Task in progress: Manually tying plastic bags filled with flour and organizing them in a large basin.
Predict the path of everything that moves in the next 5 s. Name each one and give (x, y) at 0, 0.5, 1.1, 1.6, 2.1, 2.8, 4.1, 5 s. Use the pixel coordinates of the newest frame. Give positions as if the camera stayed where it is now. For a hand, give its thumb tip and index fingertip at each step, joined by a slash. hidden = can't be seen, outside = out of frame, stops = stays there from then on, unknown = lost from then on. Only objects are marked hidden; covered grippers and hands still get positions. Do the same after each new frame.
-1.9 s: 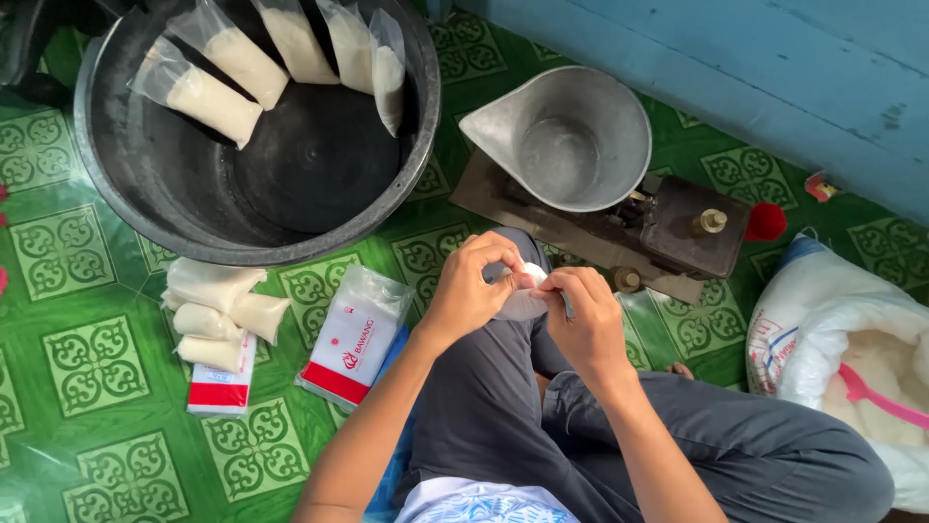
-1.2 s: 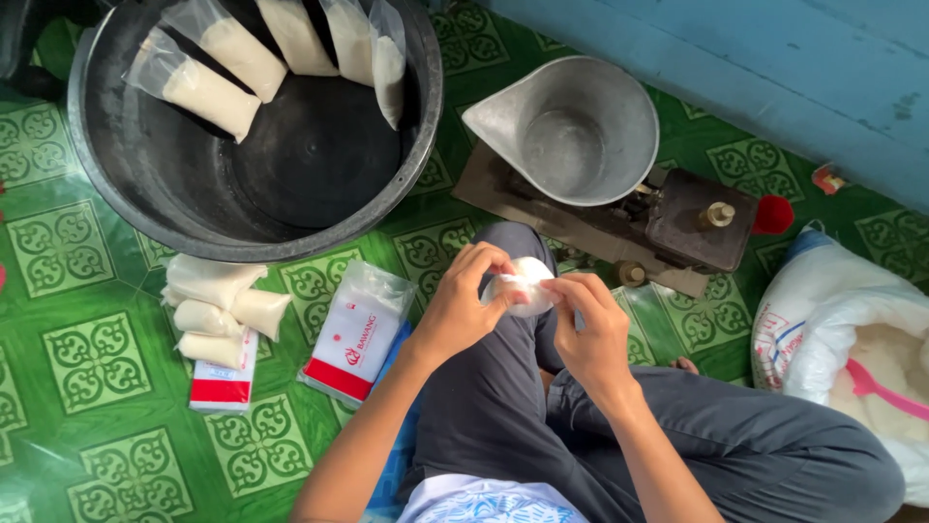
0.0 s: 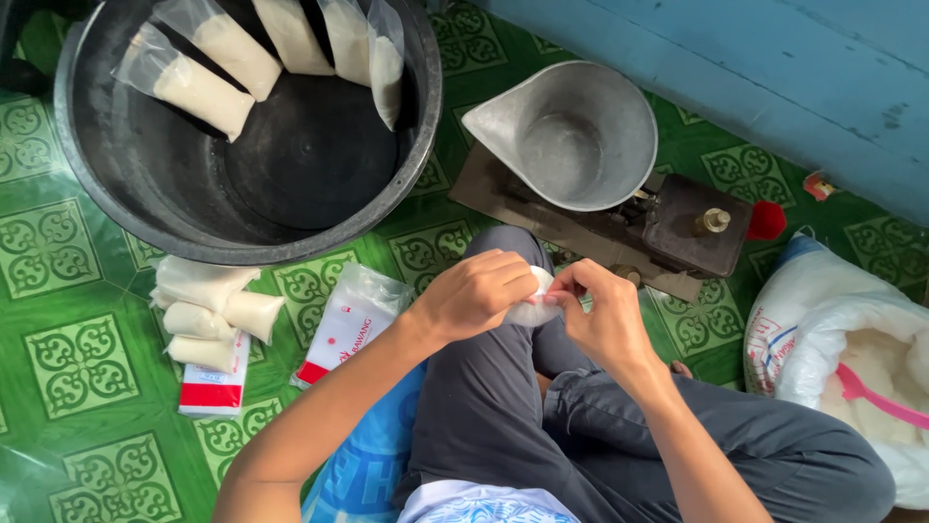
left hand: (540, 282)/(518, 296) (513, 284)/(488, 309) (527, 307)/(500, 316) (525, 303)/(528, 294) (538, 292)/(526, 291) (542, 304)/(522, 302) (536, 302)/(511, 289) (524, 292)/(526, 290)
right hand: (545, 294)/(556, 297) (549, 287)/(557, 296) (553, 288)/(546, 291) (547, 294)/(547, 288) (544, 291)/(554, 294) (546, 288)/(565, 290) (531, 275)/(555, 282) (526, 287)/(534, 265)

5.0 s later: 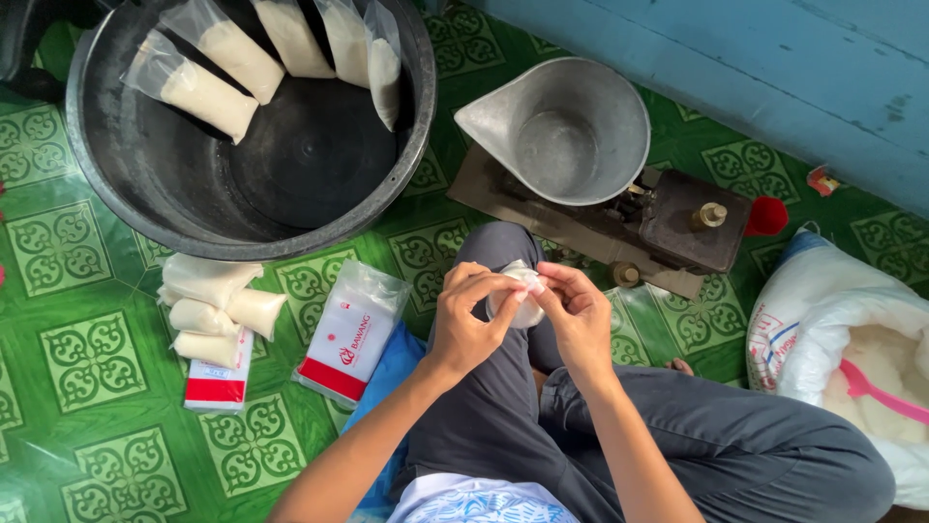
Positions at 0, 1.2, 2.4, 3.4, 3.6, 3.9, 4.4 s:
left hand: (524, 291)/(526, 289) (534, 304)/(516, 267) (539, 295)/(537, 293) (515, 298)/(503, 297) (516, 297)/(507, 295) (533, 315)/(530, 296) (542, 308)/(536, 303)
right hand: (527, 286)/(535, 265) (555, 282)/(541, 299) (543, 293)/(552, 303) (551, 303)/(561, 310) (555, 305)/(562, 309) (539, 319)/(558, 304) (544, 311)/(552, 309)

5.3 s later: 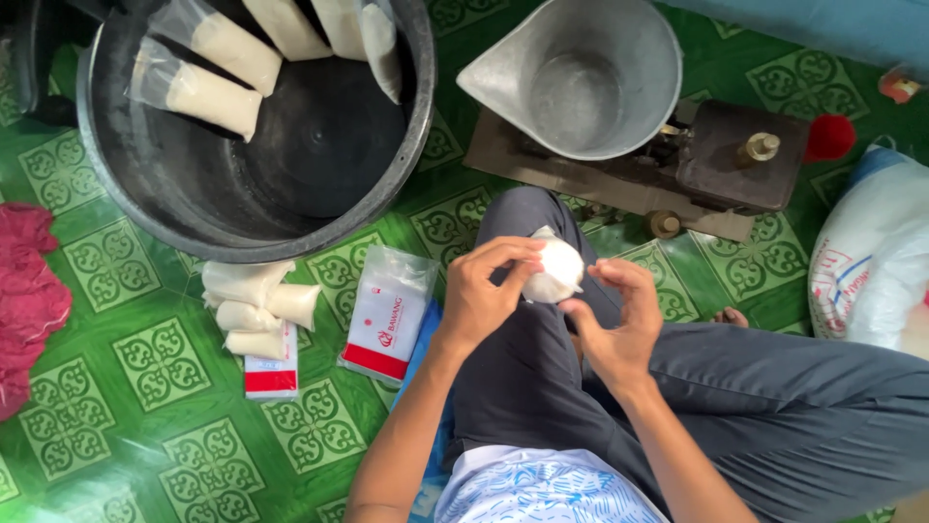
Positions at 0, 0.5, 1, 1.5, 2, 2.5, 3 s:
small plastic bag of flour: (550, 270) (545, 265) (499, 289) (411, 308) (245, 357) (207, 325) (201, 344)
left hand: (547, 261)/(542, 264) (532, 264)/(537, 248) (294, 336)/(272, 336) (283, 427)/(272, 449) (286, 418)/(269, 444) (292, 421)/(273, 443) (294, 427)/(283, 448)
right hand: (558, 299)/(604, 268) (517, 292)/(576, 237) (537, 271)/(512, 269) (440, 270)/(398, 287) (265, 397)/(275, 344) (229, 358)/(218, 291) (226, 368)/(203, 332)

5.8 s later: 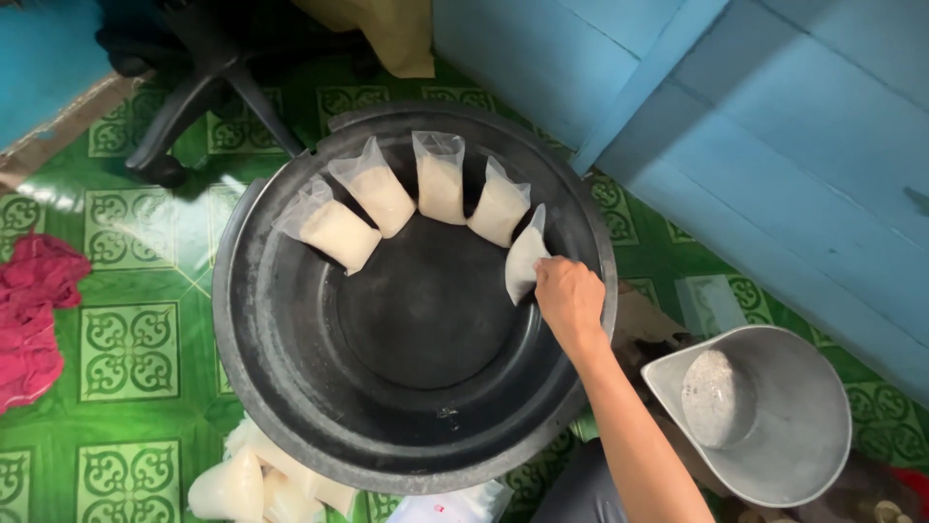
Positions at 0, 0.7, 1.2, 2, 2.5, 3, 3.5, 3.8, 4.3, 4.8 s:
small plastic bag of flour: (525, 259) (543, 294) (681, 467) outside outside (716, 518) (720, 522) (720, 518) outside outside
right hand: (541, 263)/(546, 284) (633, 385)/(622, 374) outside outside outside outside outside outside outside outside

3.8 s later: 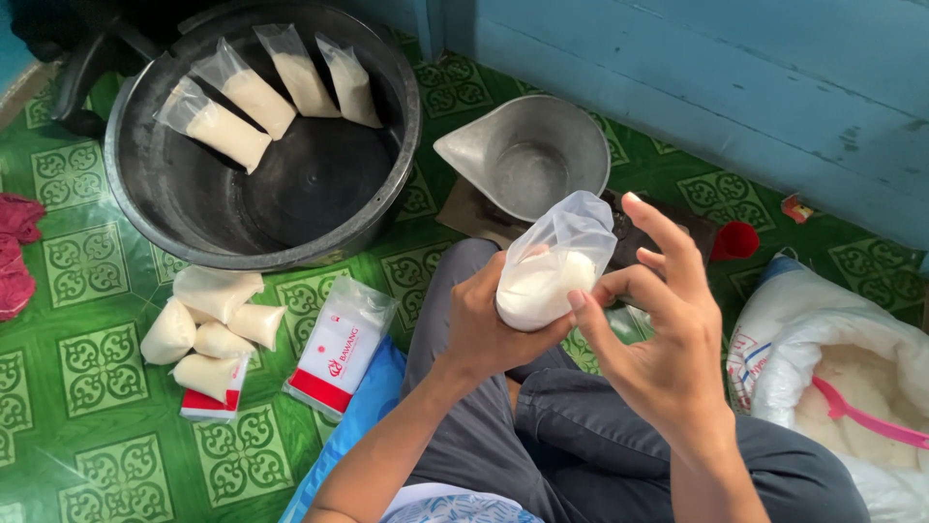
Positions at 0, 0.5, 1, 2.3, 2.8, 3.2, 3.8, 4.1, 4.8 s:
small plastic bag of flour: (547, 273) (549, 276) (549, 274) (544, 274) (541, 284) (537, 297) (530, 319) (525, 323) (527, 359)
left hand: (570, 317)/(543, 250) (577, 322)/(542, 254) (575, 321)/(542, 254) (559, 317)/(530, 255) (557, 324)/(530, 259) (549, 340)/(530, 278) (544, 367)/(535, 298) (540, 371)/(534, 316) (547, 416)/(541, 354)
right hand: (575, 304)/(595, 308) (537, 332)/(558, 256) (532, 329)/(560, 272) (565, 301)/(590, 311) (560, 308)/(584, 301) (589, 303)/(653, 191) (580, 300)/(573, 282) (518, 317)/(538, 235) (531, 312)/(586, 350)

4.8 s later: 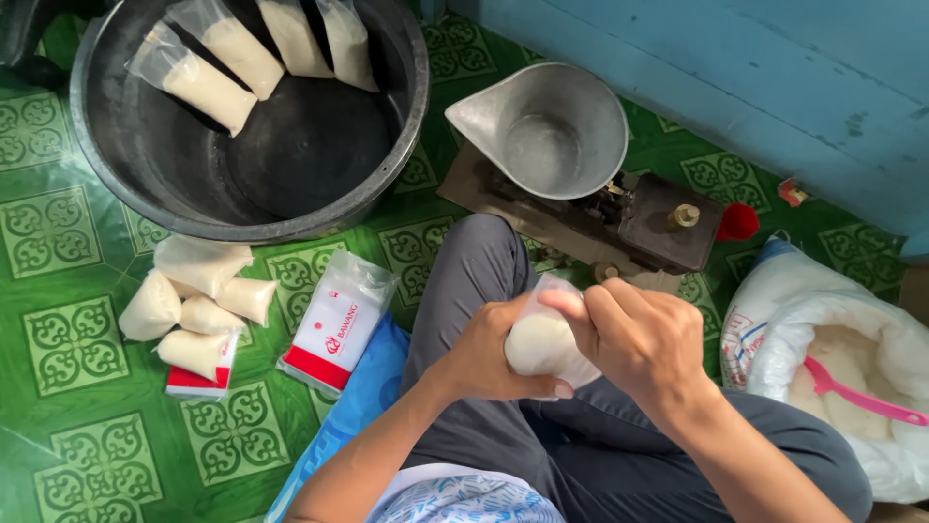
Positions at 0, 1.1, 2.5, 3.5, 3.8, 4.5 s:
small plastic bag of flour: (549, 340) (584, 437) (595, 219) (554, 267) (566, 257) (564, 286)
left hand: (569, 397)/(559, 335) (592, 489)/(598, 424) (640, 266)/(597, 204) (599, 310)/(575, 269) (591, 304)/(569, 260) (563, 323)/(566, 269)
right hand: (557, 292)/(610, 330) (602, 361)/(700, 391) (515, 348)/(581, 287) (568, 336)/(554, 301) (605, 340)/(577, 282) (640, 323)/(654, 278)

